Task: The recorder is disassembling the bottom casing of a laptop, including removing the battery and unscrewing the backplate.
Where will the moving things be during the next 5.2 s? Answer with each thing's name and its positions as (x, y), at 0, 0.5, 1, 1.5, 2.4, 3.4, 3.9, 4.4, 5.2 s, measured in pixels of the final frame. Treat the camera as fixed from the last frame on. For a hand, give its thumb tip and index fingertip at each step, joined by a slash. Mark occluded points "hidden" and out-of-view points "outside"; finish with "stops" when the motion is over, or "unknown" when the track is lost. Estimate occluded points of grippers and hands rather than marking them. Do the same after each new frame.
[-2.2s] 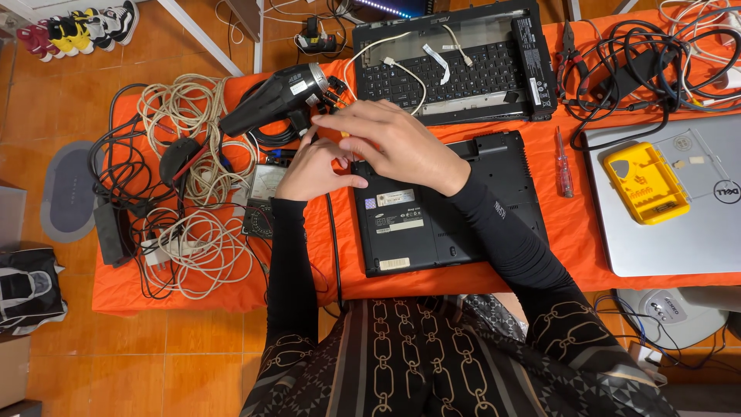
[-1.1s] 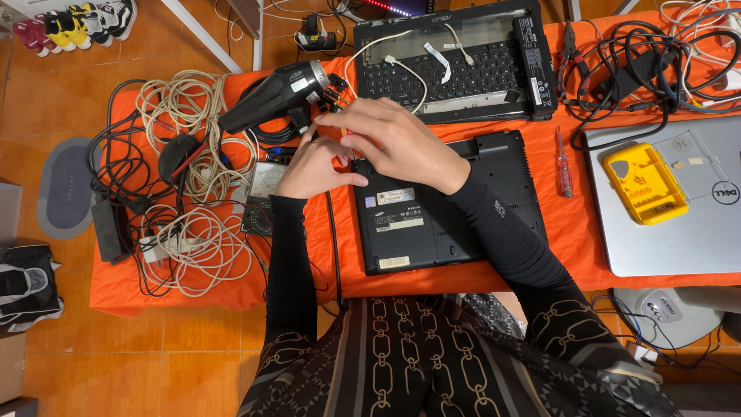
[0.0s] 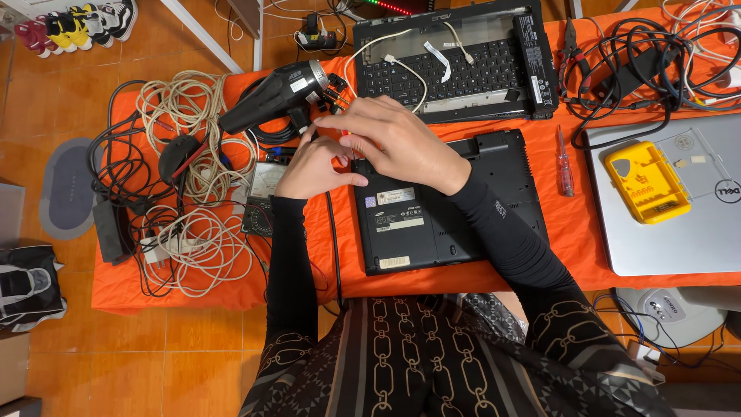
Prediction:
right hand: (345, 140)/(321, 122) (343, 143)/(320, 121) (339, 149)/(322, 133) (342, 141)/(320, 122) (340, 143)/(322, 131) (338, 149)/(323, 129) (339, 146)/(323, 127) (337, 151)/(323, 137) (336, 152)/(322, 138)

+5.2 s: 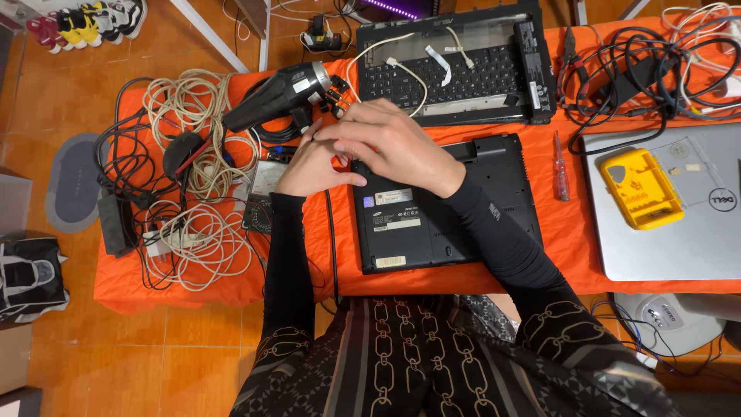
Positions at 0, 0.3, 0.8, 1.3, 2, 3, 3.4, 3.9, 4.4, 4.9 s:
small red and yellow screwdriver: (342, 142) (341, 143) (344, 153) (349, 148) (357, 142) (354, 143) (353, 137) (353, 137) (355, 133) (355, 131)
left hand: (363, 186)/(350, 161) (364, 185)/(349, 161) (366, 183)/(358, 150) (361, 169)/(360, 140) (373, 183)/(357, 160) stops
right hand: (336, 150)/(323, 135) (336, 151)/(317, 136) (345, 156)/(322, 144) (349, 156)/(333, 144) (352, 140)/(326, 127) (348, 151)/(328, 130) (353, 142)/(330, 126) (349, 144)/(328, 123) (351, 142)/(330, 121) (356, 137)/(329, 120)

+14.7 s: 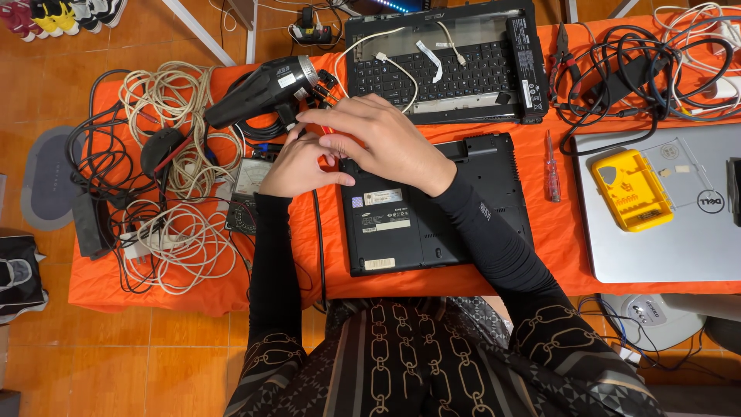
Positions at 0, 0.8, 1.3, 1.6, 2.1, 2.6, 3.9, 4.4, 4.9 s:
left hand: (352, 187)/(339, 165) (352, 187)/(341, 165) (352, 187)/(340, 164) (352, 187)/(340, 165) (353, 187)/(340, 165) (352, 187)/(337, 166) (353, 189)/(346, 164) (355, 191)/(348, 166) (323, 151)/(323, 144)
right hand: (325, 143)/(303, 116) (324, 144)/(304, 117) (322, 143)/(303, 117) (322, 142)/(303, 117) (323, 144)/(303, 118) (327, 137)/(304, 111) (334, 134)/(324, 115) (343, 133)/(344, 130) unknown

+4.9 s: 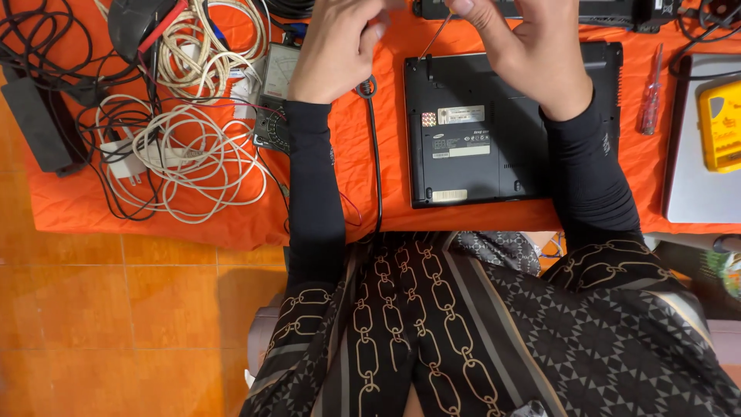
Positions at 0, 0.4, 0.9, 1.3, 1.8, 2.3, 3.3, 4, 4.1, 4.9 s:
small red and yellow screwdriver: outside (465, 0) (471, 9) (480, 7) (488, 9) outside (492, 1) stops
left hand: (377, 29)/(381, 18) (377, 23)/(398, 9) (406, 46)/(403, 41) (408, 51)/(400, 51) (409, 51)/(400, 50) (409, 38)/(404, 44) (410, 45)/(406, 53) (411, 51)/(399, 54) stops

